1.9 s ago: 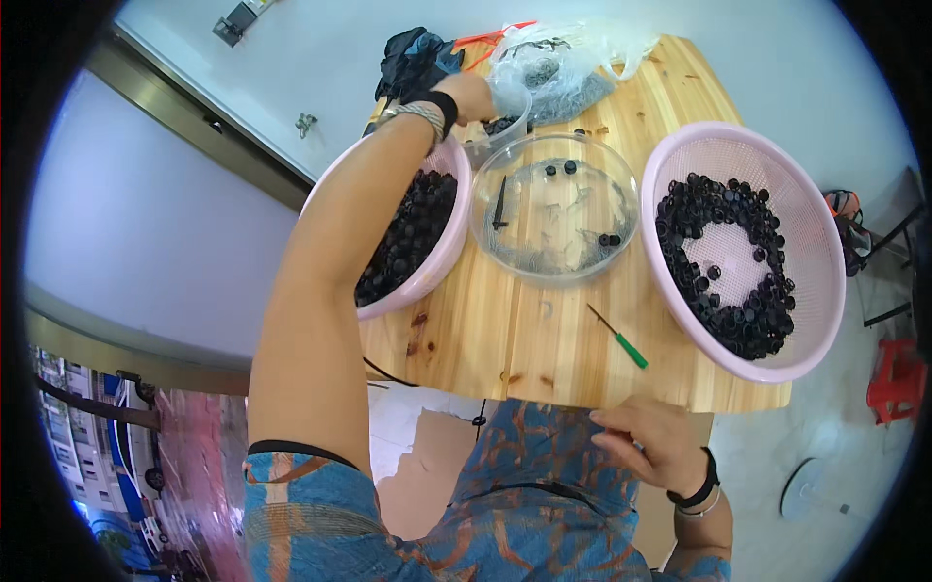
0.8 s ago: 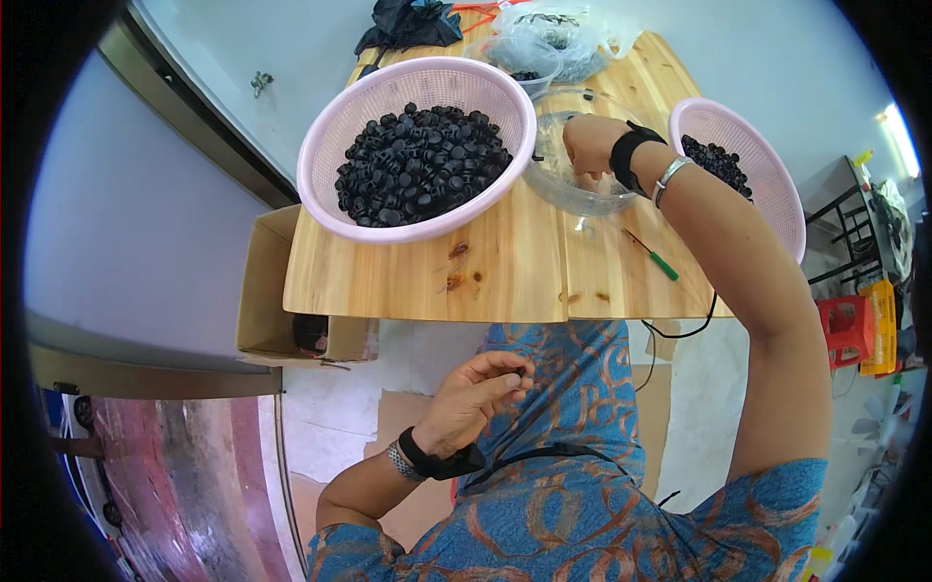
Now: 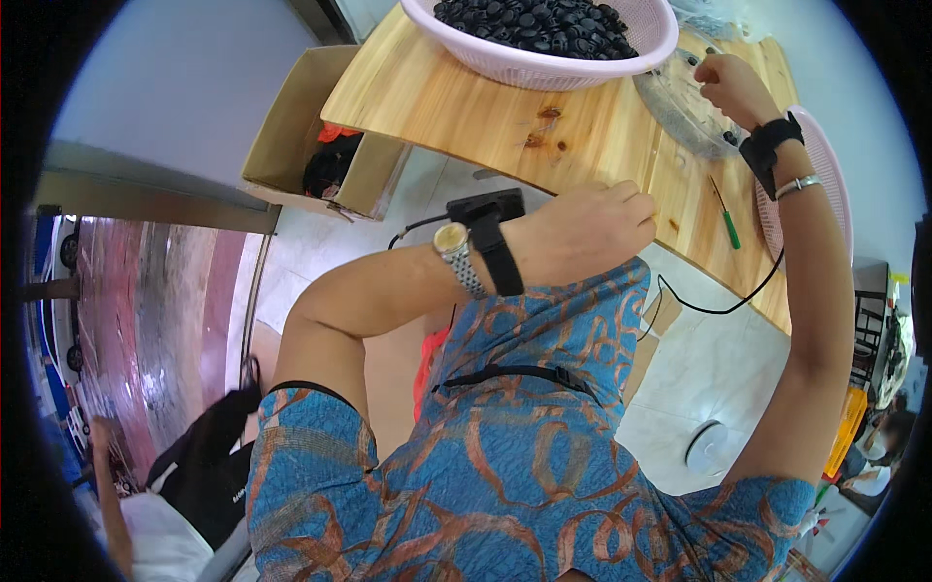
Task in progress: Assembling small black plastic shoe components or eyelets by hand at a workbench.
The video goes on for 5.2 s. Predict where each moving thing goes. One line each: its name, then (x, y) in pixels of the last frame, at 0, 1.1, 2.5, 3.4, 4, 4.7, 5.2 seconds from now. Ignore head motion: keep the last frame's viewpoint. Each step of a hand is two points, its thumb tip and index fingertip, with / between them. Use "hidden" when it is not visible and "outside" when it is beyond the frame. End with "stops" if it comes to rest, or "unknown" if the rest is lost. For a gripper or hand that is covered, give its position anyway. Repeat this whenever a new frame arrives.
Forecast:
small black plastic plug: hidden (706, 259) (645, 267) (654, 265) (698, 237) (703, 258) (717, 280)
tiny metal spring: hidden (718, 267) (649, 266) (658, 265) (702, 236) (703, 254) (716, 277)
left hand: (625, 242)/(634, 233) (697, 263)/(706, 243) (637, 271)/(646, 254) (648, 269)/(658, 248) (684, 245)/(698, 223) (686, 263)/(699, 239) (708, 287)/(713, 268)
right hand: (706, 85)/(705, 81) (720, 289)/(728, 279) (776, 178)/(777, 180) (785, 175)/(780, 164) (705, 253)/(710, 230) (696, 276)/(717, 258) (709, 293)/(728, 277)

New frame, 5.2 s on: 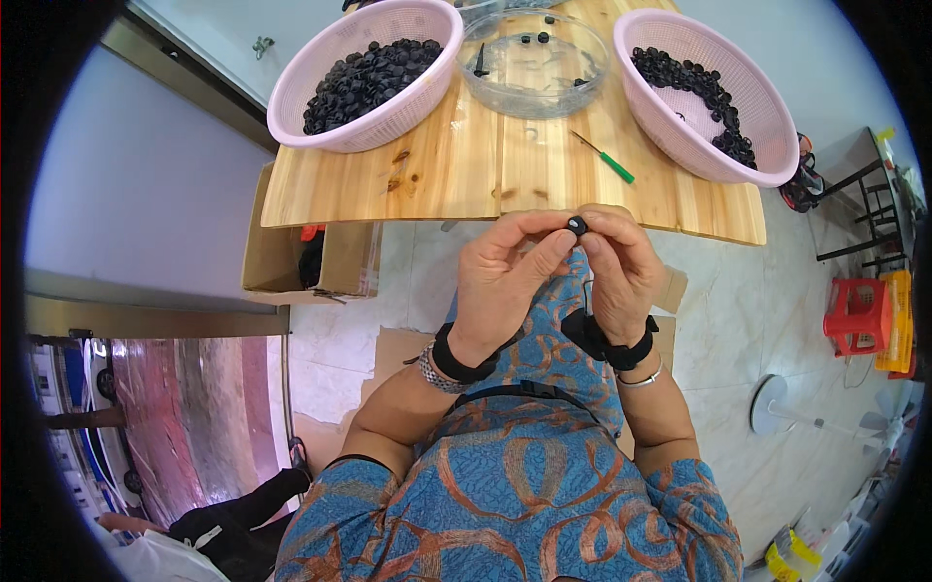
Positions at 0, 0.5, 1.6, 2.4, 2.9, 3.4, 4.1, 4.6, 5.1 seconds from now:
small black plastic plug: (577, 226) (583, 238) (603, 243) (572, 241) (561, 245) (564, 243) (560, 245) (559, 248) (559, 253)
round black plastic housing: hidden hidden (549, 227) (536, 228) (540, 235) (540, 232) (552, 241) (552, 246) (555, 252)
tiny metal spring: (574, 224) (585, 229) (600, 243) (563, 240) (553, 241) (557, 240) hidden hidden hidden
left hand: (562, 238)/(567, 216) (565, 243)/(575, 228) (535, 242)/(543, 207) (519, 238)/(532, 211) (524, 246)/(533, 217) (523, 245)/(532, 211) (536, 254)/(543, 226) (539, 255)/(545, 229) (541, 262)/(547, 239)
right hand: (581, 244)/(589, 216) (585, 250)/(594, 226) (602, 258)/(605, 232) (573, 256)/(580, 234) (564, 259)/(575, 239) (567, 260)/(581, 243) (571, 264)/(583, 245) (574, 268)/(584, 251) (577, 271)/(587, 254)

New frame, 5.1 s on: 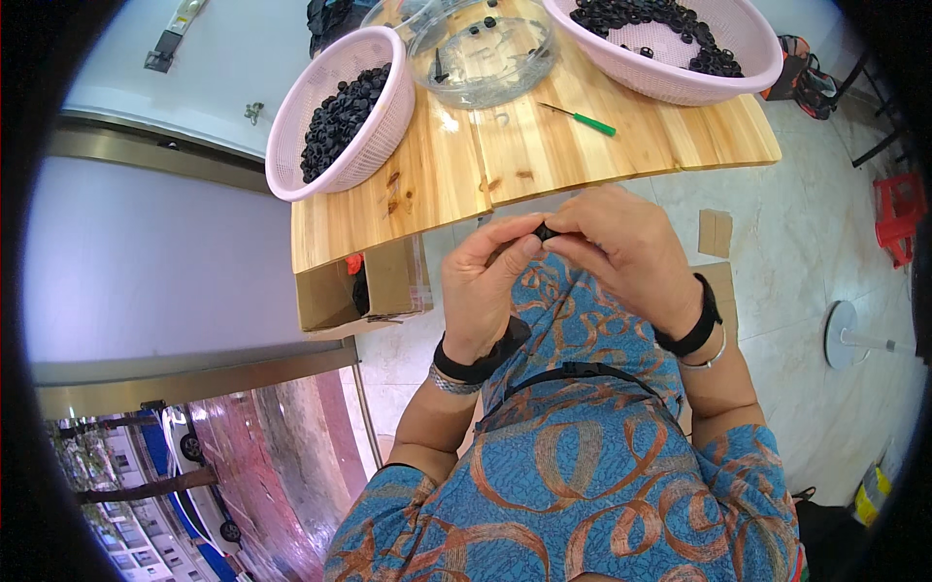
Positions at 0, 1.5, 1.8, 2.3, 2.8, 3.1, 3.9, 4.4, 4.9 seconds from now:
small black plastic plug: (546, 231) (529, 216) hidden hidden hidden hidden hidden hidden hidden
round black plastic housing: (542, 231) (529, 216) (295, 138) hidden hidden hidden hidden hidden hidden
small black plastic plug: hidden hidden hidden hidden hidden hidden (436, 235) (445, 252) (416, 222)
left hand: (533, 244)/(534, 219) (504, 222)/(510, 214) (296, 148)/(292, 127) (359, 16)/(362, 13) (401, 45)/(406, 45) (402, 39)/(406, 38) (431, 250)/(444, 224) (441, 258)/(450, 244) (417, 236)/(416, 211)
right hand: (566, 244)/(570, 225) (589, 277)/(569, 215) (599, 259)/(592, 222) (597, 244)/(593, 213) (609, 246)/(605, 217) (609, 241)/(604, 213) (491, 31)/(494, 28) (512, 50)/(510, 44) (436, 94)/(443, 88)

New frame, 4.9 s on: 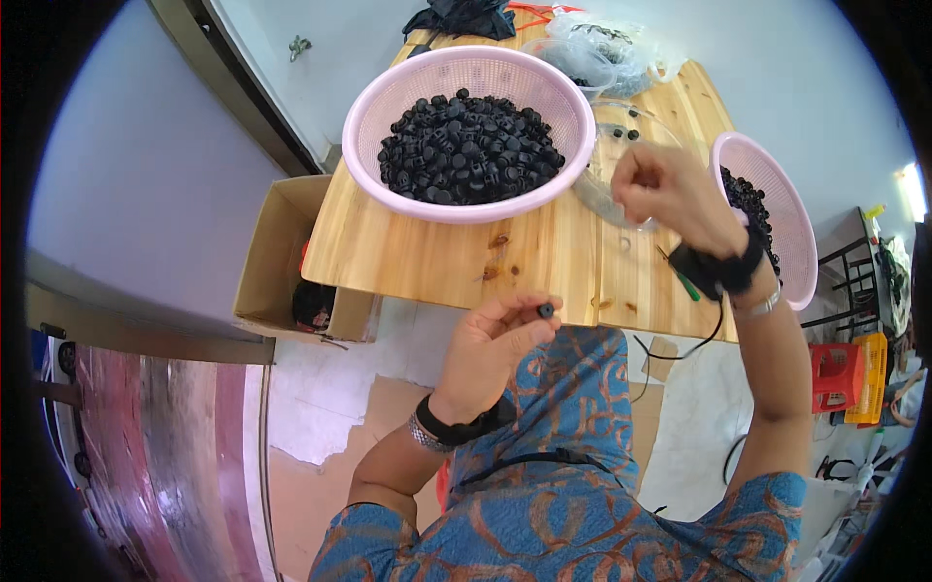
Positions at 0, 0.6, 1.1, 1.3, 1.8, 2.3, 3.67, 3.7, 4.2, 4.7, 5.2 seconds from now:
small black plastic plug: (546, 310) (601, 326) (622, 333) (640, 328) (737, 333) (773, 370) (763, 361) (763, 360) (751, 358) (726, 359) (681, 360)
round black plastic housing: hidden hidden hidden hidden hidden hidden (678, 360) (667, 362) (633, 355) (650, 343) (647, 349)
tiny metal spring: hidden (612, 329) (637, 341) (642, 327) (738, 331) (774, 368) (764, 359) (764, 358) (752, 356) (724, 357) (673, 359)
left hand: (543, 325)/(549, 297) (588, 335)/(596, 311) (615, 341)/(622, 321) (624, 332)/(635, 317) (706, 317)/(710, 305) (738, 219)/(738, 210) (676, 375)/(680, 347) (665, 376)/(670, 350) (630, 369)/(636, 342) (642, 361)/(648, 329) (646, 365)/(642, 332)
right hand: (624, 198)/(633, 198) (628, 341)/(634, 332) (649, 354)/(656, 339) (672, 345)/(676, 316) (733, 350)/(742, 328) (776, 377)/(778, 359) (766, 369)/(768, 343) (766, 369)/(768, 343) (755, 369)/(756, 343) (728, 369)/(730, 346) (678, 376)/(682, 350)

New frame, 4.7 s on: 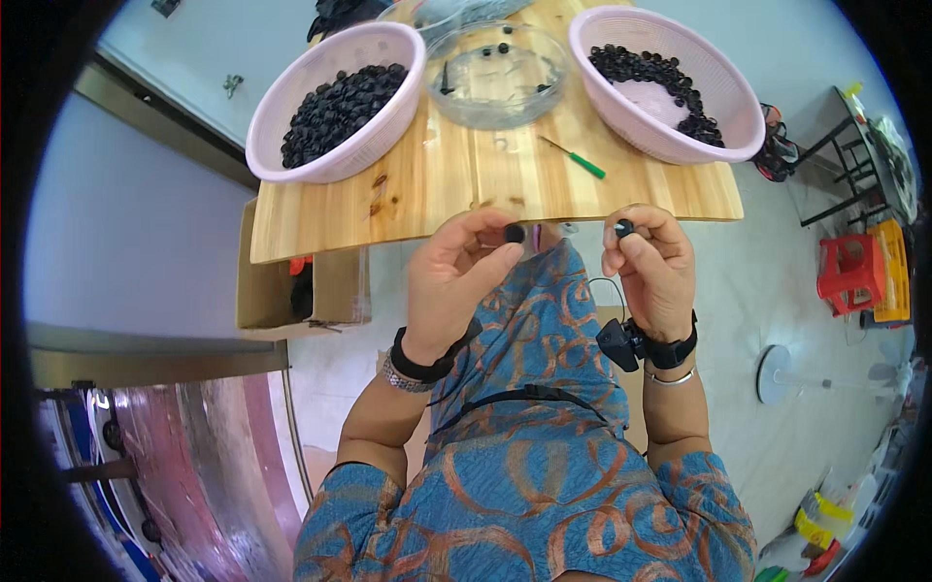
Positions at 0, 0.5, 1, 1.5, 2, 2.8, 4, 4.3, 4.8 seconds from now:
small black plastic plug: (623, 228) (552, 241) (547, 247) (540, 253) (548, 261) (544, 276) (547, 266) (548, 280) (559, 302)
round black plastic housing: (514, 233) (509, 239) (516, 240) (521, 249) (535, 257) (539, 274) (542, 266) (542, 279) (554, 302)
tiny metal spring: (619, 227) (541, 241) (537, 245) hidden hidden hidden hidden hidden hidden
left hand: (511, 254)/(507, 219) (510, 256)/(498, 223) (500, 252)/(509, 224) (503, 257)/(513, 229) (518, 270)/(523, 239) (527, 287)/(534, 263) (530, 280)/(534, 254) (534, 291)/(543, 266) (539, 310)/(553, 287)
right hand: (631, 240)/(623, 212) (556, 260)/(550, 229) (550, 264)/(547, 238) (547, 270)/(553, 248) (552, 279)/(561, 251) (560, 287)/(571, 268) (562, 278)/(568, 267) (561, 295)/(570, 280) (567, 328)/(573, 295)

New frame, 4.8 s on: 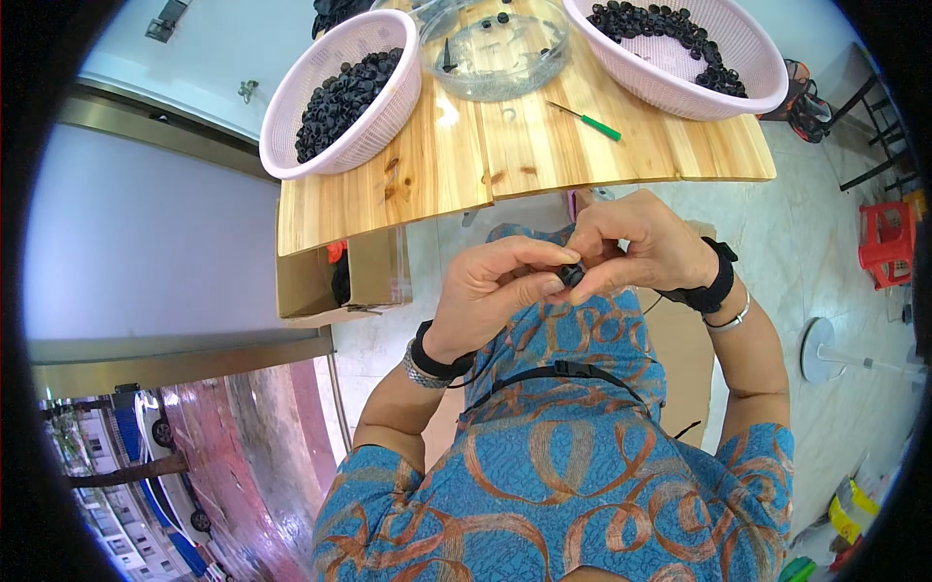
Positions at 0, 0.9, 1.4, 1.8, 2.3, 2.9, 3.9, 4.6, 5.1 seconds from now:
small black plastic plug: (574, 274) (559, 244) (525, 222) (396, 136) hidden hidden hidden hidden hidden
round black plastic housing: (568, 274) (556, 245) (522, 222) (394, 137) hidden hidden hidden hidden hidden
small black plastic plug: hidden hidden hidden hidden hidden hidden (433, 173) (454, 216) (419, 171)
left hand: (553, 283)/(567, 257) (550, 256)/(555, 232) (520, 241)/(518, 207) (386, 149)/(387, 130) (362, 5)/outside (412, 29)/(410, 29) (421, 182)/(438, 156) (444, 224)/(453, 205) (410, 184)/(416, 159)
right hand: (581, 301)/(590, 265) (561, 261)/(568, 242) (546, 211)/(538, 223) (553, 206)/(548, 212) (573, 215)/(566, 215) (591, 219)/(587, 212) (511, 15)/(519, 18) (527, 57)/(528, 57) (463, 38)/(461, 33)

